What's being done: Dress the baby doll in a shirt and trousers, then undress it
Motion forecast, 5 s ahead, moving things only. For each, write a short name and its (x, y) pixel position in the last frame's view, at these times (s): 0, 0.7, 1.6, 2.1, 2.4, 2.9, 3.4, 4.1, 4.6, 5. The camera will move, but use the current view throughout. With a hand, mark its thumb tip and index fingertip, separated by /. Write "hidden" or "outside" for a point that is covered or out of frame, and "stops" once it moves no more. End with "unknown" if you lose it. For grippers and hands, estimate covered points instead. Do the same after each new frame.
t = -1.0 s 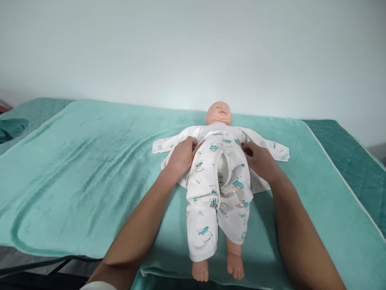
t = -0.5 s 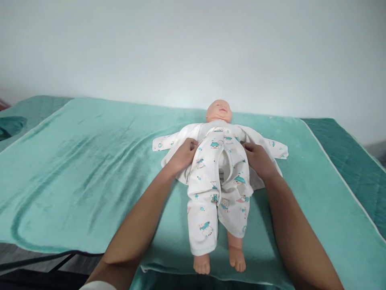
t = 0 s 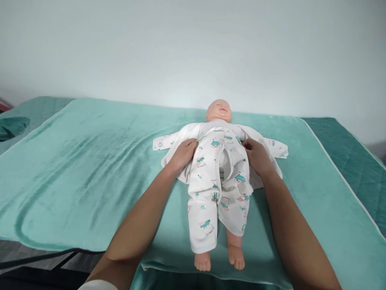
left hand: (198, 144)/(194, 150) (203, 148)/(200, 142) (201, 145)/(197, 149) (204, 144)/(203, 148) (205, 142)/(207, 145) (206, 144)/(208, 143) (199, 141)/(205, 145) (202, 141)/(202, 145) (198, 142)/(207, 141) (196, 140)/(206, 139)
right hand: (239, 148)/(242, 151) (233, 152)/(235, 147) (231, 154)/(228, 150) (232, 154)/(228, 147) (229, 154)/(227, 146) (227, 155)/(223, 145) (229, 150)/(227, 140) (229, 155)/(224, 144) (231, 151)/(227, 141) (231, 149)/(227, 142)

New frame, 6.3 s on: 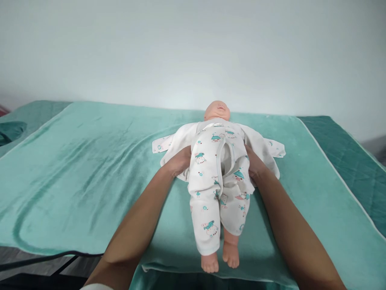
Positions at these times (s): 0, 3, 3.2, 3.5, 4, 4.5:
right hand: (229, 151)/(225, 140) (228, 145)/(227, 143) (229, 146)/(227, 144) (237, 143)/(235, 141) (235, 137)/(231, 135) (224, 135)/(227, 133)

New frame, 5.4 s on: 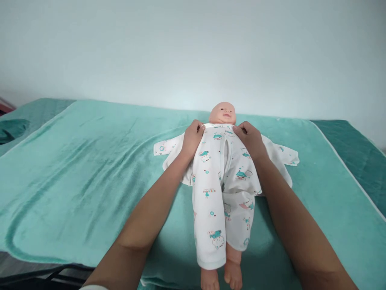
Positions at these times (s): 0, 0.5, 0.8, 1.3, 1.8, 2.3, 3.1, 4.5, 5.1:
left hand: (203, 128)/(203, 130) (207, 133)/(215, 128) (203, 143)/(208, 130) (195, 167)/(200, 154) (192, 164)/(197, 159) stops
right hand: (235, 127)/(239, 134) (237, 133)/(234, 131) (244, 147)/(238, 137) (248, 251)/(251, 235) (254, 284)/(246, 282) (245, 266)/(244, 251) (247, 271)/(248, 254) (224, 278)/(216, 269) (219, 263)/(212, 265)

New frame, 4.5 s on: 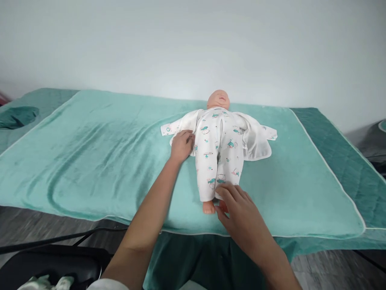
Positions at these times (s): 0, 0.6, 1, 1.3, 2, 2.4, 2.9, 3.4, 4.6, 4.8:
left hand: (191, 139)/(196, 139) (191, 138)/(196, 138) (191, 138)/(196, 139) (191, 138)/(196, 139) (191, 138)/(195, 139) (191, 138)/(195, 139) (191, 138)/(195, 139) (197, 149)/(203, 143) (204, 157)/(204, 157) (198, 162)/(197, 168)
right hand: (220, 204)/(214, 197) (216, 198)/(211, 198) (216, 198)/(214, 203) (218, 203)/(211, 204) (216, 206)/(211, 207) (223, 199)/(220, 203) (224, 198)/(220, 195) (248, 165)/(240, 154) (227, 168)/(228, 167) (226, 169)/(228, 168)

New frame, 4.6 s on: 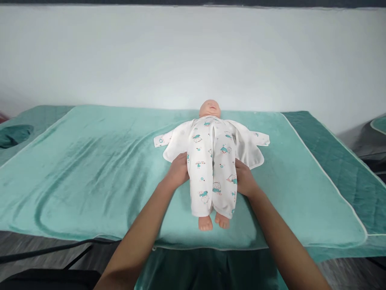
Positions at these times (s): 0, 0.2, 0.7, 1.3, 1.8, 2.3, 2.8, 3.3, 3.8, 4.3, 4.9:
left hand: (196, 168)/(197, 167) (190, 173)/(190, 179) (191, 178)/(193, 183) (182, 161)/(185, 164) (169, 156)/(167, 152) (171, 154)/(170, 155) (193, 157)/(195, 156) (196, 126)/(199, 125) (208, 112)/(207, 116) (210, 114)/(211, 117) (212, 115)/(210, 118)
right hand: (219, 179)/(221, 177) (218, 179)/(221, 177) (228, 183)/(226, 187) (239, 170)/(234, 170) (255, 154)/(260, 156) (222, 170)/(219, 169) (223, 164)/(225, 170) (213, 118)/(219, 123) (214, 115)/(214, 121) (213, 116)/(212, 118) (208, 122)/(211, 120)

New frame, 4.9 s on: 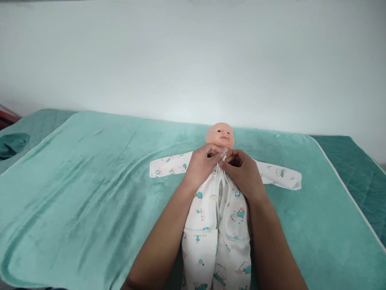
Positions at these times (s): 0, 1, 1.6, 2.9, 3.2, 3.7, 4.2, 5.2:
left hand: (226, 153)/(223, 156) (220, 157)/(227, 154) (214, 159)/(225, 154) (212, 169)/(223, 168) (218, 177)/(219, 179) (223, 179)/(218, 179) (224, 184)/(223, 184) (227, 188)/(222, 183)
right hand: (220, 162)/(224, 156) (227, 160)/(225, 160) (229, 164)/(223, 163) (233, 174)/(234, 178) (228, 184)/(233, 187) (230, 181)/(232, 185) (226, 187)/(226, 182) (220, 193)/(222, 186)

